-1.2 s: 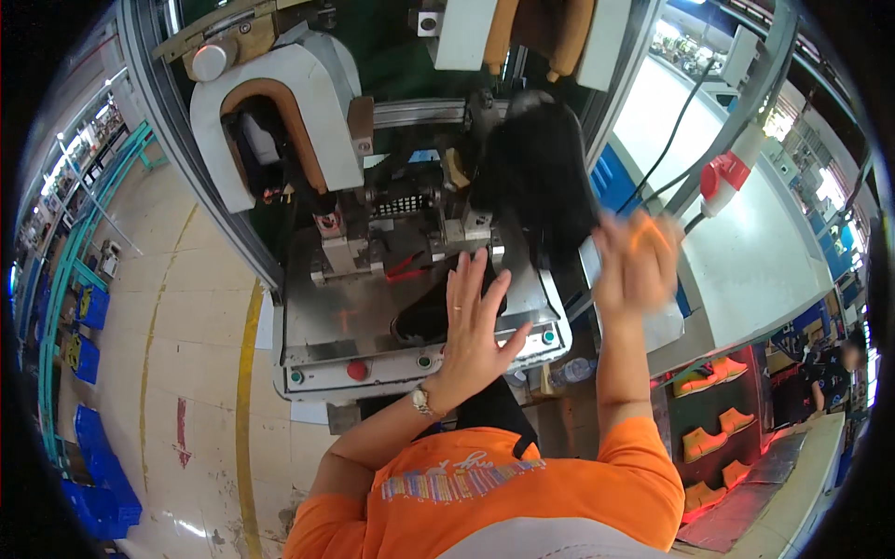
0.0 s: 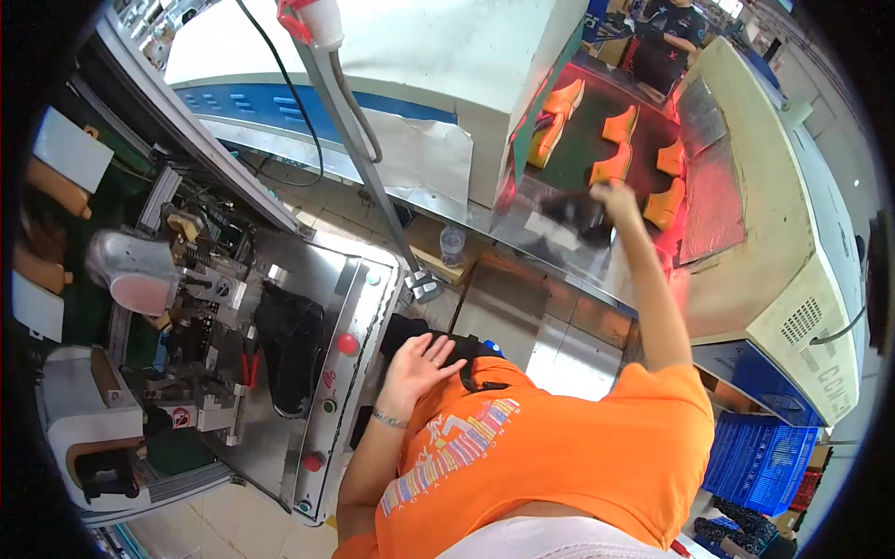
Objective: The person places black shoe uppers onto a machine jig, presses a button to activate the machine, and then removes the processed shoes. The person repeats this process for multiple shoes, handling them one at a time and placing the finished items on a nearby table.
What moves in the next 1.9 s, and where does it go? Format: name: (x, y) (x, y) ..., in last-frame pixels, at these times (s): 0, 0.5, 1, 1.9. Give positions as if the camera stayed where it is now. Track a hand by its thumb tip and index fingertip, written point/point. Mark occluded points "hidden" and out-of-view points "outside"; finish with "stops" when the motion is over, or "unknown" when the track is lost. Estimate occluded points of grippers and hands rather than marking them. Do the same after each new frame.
black shoe upper: (579, 215) (587, 135) stops
black shoe upper: (289, 344) (289, 344) (289, 344) (328, 396)
left hand: (427, 335)/(436, 331) (360, 350)/(368, 335) (314, 401)/(304, 395) (264, 404)/(258, 382)
right hand: (600, 193)/(602, 192) (566, 163)/(563, 156) (343, 264)/(343, 269) (307, 330)/(286, 340)

